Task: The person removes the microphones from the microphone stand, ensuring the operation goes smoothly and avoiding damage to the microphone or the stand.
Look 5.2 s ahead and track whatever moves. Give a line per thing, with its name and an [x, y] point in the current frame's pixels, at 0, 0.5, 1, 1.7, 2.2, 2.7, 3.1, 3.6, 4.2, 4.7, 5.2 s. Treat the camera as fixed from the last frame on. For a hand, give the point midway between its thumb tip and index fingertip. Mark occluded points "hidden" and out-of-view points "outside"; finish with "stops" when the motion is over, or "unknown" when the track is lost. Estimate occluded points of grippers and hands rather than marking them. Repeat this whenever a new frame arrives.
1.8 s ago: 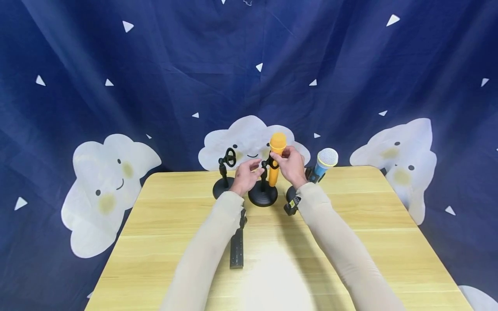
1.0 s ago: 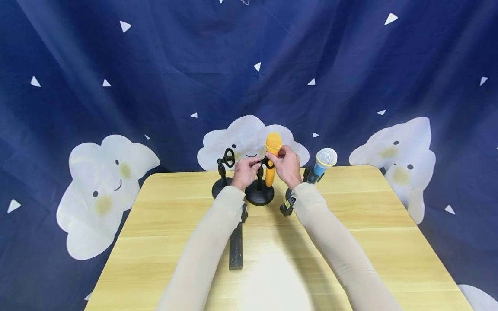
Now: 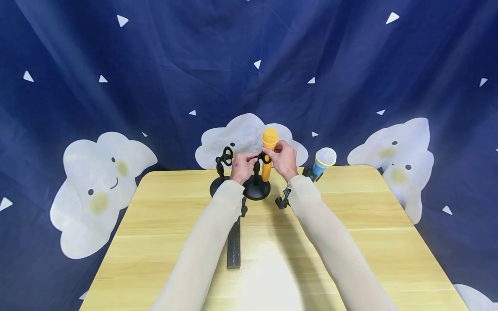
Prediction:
orange microphone: [268, 155] [268, 155] [269, 154] [269, 151] [269, 150] [269, 148] [270, 146] [270, 142] [271, 140] stops
right hand: [267, 147] [266, 147] [267, 146] [268, 143] [268, 141] [268, 140] [269, 137] [269, 134] [269, 130] stops

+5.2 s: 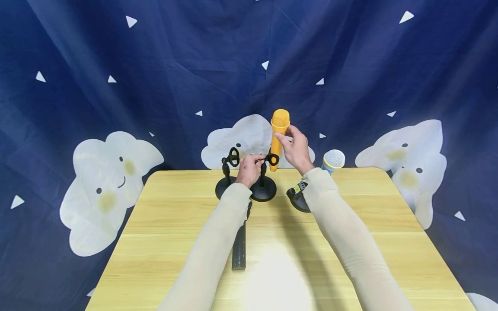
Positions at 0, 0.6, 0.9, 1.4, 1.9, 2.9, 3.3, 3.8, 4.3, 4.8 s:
orange microphone: [277, 139] [278, 138] [278, 138] [278, 136] [278, 135] [280, 131] [281, 129] [283, 123] [287, 120] [293, 118]
right hand: [277, 130] [278, 128] [278, 128] [277, 127] [278, 126] [280, 122] [281, 120] [284, 114] [288, 111] [296, 107]

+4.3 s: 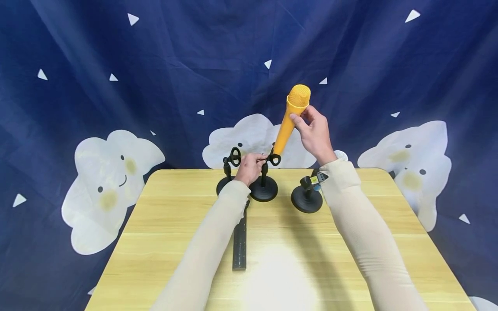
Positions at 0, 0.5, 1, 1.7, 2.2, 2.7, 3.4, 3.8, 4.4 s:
orange microphone: [289, 120] [296, 119] [298, 129] [292, 148] [289, 163] [288, 174] [286, 187] [285, 193] [284, 200]
right hand: [291, 111] [299, 107] [299, 117] [294, 139] [290, 151] [288, 161] [286, 171] [284, 176] [282, 182]

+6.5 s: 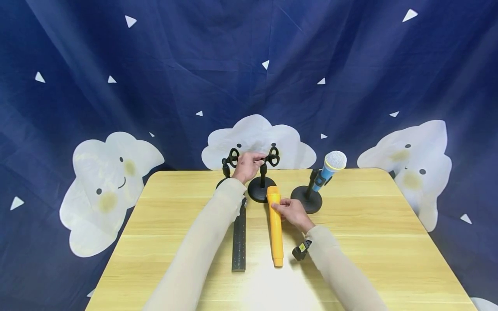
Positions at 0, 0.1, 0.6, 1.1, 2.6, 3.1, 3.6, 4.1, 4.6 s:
left hand: [264, 158] [264, 158] [264, 157] [263, 156] [263, 158] [265, 165] [271, 171] [278, 173] [283, 173]
right hand: [272, 206] [272, 208] [272, 212] [271, 213] [277, 208] [282, 201] [290, 197] [305, 196] [321, 191]

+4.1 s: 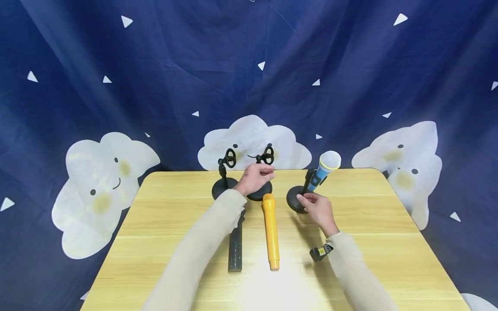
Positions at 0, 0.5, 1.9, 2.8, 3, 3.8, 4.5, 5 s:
blue microphone with white head: [323, 170] [323, 170] [321, 169] [314, 166] stops
black microphone stand with cradle clip: [304, 190] [304, 190] [302, 190] [295, 189] stops
left hand: [274, 173] [279, 173] [284, 175] [287, 174] [287, 173] [292, 172] stops
right hand: [300, 196] [316, 190] [316, 178] [309, 176] [309, 177] [307, 177] [307, 175] [309, 171]

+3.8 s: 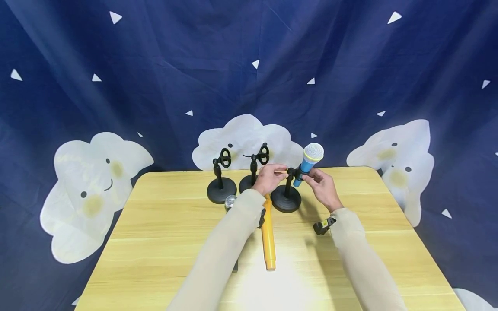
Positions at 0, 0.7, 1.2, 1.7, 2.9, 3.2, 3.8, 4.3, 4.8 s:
blue microphone with white head: [307, 164] [307, 162] [307, 163] [307, 163] [307, 159] [311, 153] [312, 150] [314, 146] [315, 143]
right hand: [302, 176] [303, 174] [304, 170] [308, 164] [310, 158] [313, 151] [315, 147] [317, 143] [319, 141]

